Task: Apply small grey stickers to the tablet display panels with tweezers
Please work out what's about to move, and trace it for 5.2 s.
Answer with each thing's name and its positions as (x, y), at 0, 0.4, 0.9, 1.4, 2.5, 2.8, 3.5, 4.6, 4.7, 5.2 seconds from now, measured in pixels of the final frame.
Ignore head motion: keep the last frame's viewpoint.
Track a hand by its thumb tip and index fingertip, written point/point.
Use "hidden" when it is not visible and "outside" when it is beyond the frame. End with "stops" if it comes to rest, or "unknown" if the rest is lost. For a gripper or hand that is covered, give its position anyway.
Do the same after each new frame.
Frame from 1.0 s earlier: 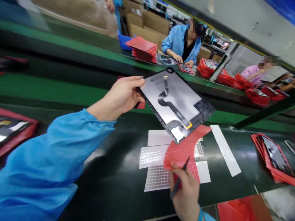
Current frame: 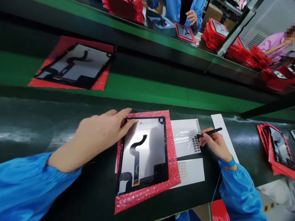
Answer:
tablet display panel with flex cable: (144, 153) (143, 145) stops
black tweezers: (209, 133) (205, 133) (205, 133) (191, 129) (177, 128) (177, 128) (190, 128) (205, 171) stops
left hand: (132, 119)/(129, 111) (193, 177)/(192, 151) (192, 177)/(191, 150) (187, 182)/(184, 163) (164, 166)/(165, 145) (164, 167)/(166, 143) (165, 164)/(165, 139) (177, 211)/(184, 181) stops
right hand: (204, 133)/(201, 134) (200, 133)/(199, 134) (199, 132)/(199, 135) (188, 129)/(187, 131) (171, 129)/(172, 132) (171, 129)/(172, 132) (186, 128)/(185, 129) (197, 172)/(196, 170) stops

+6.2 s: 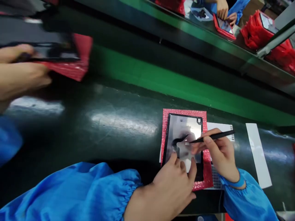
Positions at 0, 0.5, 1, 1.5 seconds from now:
black tweezers: (212, 137) (185, 126) stops
left hand: (193, 191)/(193, 161) (177, 168)/(190, 152) (173, 169)/(192, 153) (179, 180)/(189, 152)
right hand: (205, 136)/(202, 138) (178, 124)/(179, 128) stops

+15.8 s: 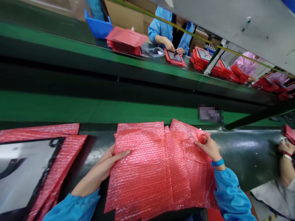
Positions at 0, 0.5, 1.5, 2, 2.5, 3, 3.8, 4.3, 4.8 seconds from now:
bunch of empty red bubble bags: (159, 169) (161, 163) (158, 170) (147, 174) (156, 166) (155, 167) (151, 171) (144, 168) (126, 211)
left hand: (132, 151)/(130, 144) (138, 153)/(135, 141) (136, 154)/(135, 142) (135, 154)/(135, 141) (127, 139)/(135, 137) (114, 140)/(136, 138) (126, 145)/(136, 140) (128, 154)/(134, 141) (108, 202)/(115, 175)
right hand: (196, 141)/(201, 138) (199, 129)/(199, 127) unknown

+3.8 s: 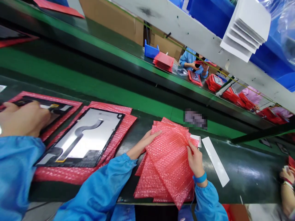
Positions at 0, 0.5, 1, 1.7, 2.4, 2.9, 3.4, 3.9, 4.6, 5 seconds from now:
black tweezers: (198, 155) (198, 155) (198, 155) (196, 150) (199, 143) (210, 147) (210, 141) (209, 137) stops
bunch of empty red bubble bags: (167, 161) (163, 156) (153, 182) (154, 165) stops
tablet display panel with flex cable: (195, 119) (195, 119) (195, 119) (195, 119) (178, 114) (177, 103) (170, 126) (163, 150) stops
left hand: (162, 131)/(164, 131) (165, 137)/(163, 131) (153, 163)/(152, 151) (163, 140)/(156, 136) (170, 113)/(163, 112) (166, 94)/(163, 90) unknown
right hand: (187, 147)/(186, 141) (185, 148)/(186, 142) (202, 179)/(189, 162) (193, 149)/(195, 146) (198, 143)/(196, 142) (212, 142)/(209, 144) (210, 138)/(206, 141) (209, 134)/(206, 136) (206, 137)/(204, 139) (205, 137)/(203, 139)

